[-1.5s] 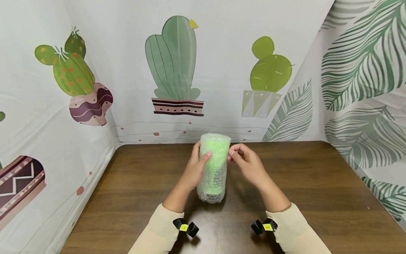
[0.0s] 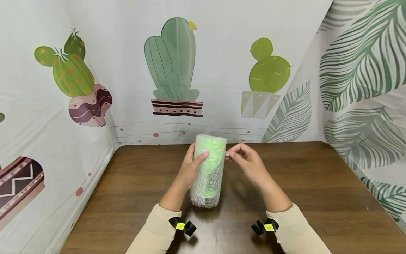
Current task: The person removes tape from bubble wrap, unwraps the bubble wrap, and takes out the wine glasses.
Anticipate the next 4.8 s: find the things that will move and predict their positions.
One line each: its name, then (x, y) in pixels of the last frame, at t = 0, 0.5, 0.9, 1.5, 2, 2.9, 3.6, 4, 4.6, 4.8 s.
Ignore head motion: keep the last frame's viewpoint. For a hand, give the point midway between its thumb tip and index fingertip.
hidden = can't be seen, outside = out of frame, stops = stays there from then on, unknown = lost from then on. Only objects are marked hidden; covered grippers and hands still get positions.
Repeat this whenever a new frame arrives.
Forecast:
bubble-wrapped green wine glass: (208, 171) (207, 171) (207, 171) (206, 170) (206, 171) (205, 169) (204, 168) stops

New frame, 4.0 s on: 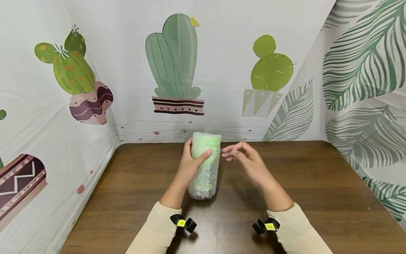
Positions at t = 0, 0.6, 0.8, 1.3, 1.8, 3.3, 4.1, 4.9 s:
bubble-wrapped green wine glass: (204, 166) (204, 166) (203, 165) (201, 164) (203, 164) (206, 165) (210, 167) (214, 170)
left hand: (204, 144) (202, 143) (201, 143) (201, 142) (204, 143) (208, 145) (212, 147) (213, 146)
right hand: (234, 153) (230, 155) (229, 156) (230, 159) (231, 157) (229, 156) (228, 159) (233, 153)

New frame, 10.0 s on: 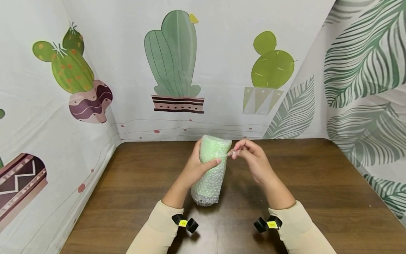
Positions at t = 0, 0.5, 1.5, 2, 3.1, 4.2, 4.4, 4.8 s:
right hand: (238, 152) (238, 152) (234, 155) (230, 161) (228, 161) (228, 158) (227, 158) (226, 161)

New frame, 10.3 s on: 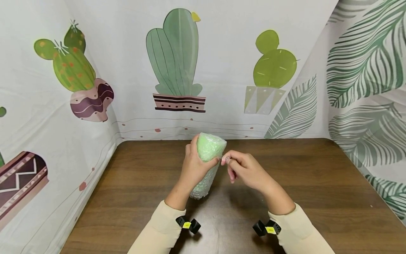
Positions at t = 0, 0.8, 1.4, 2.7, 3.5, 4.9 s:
bubble-wrapped green wine glass: (206, 165) (203, 163) (209, 166) (213, 168) (216, 168) (216, 177)
strip of clear tape: (225, 159) (224, 158) (223, 159) (225, 161) (236, 150) (239, 153)
left hand: (210, 147) (207, 145) (212, 146) (218, 149) (211, 138) (215, 146)
right hand: (226, 163) (225, 161) (225, 163) (226, 162) (235, 152) (241, 155)

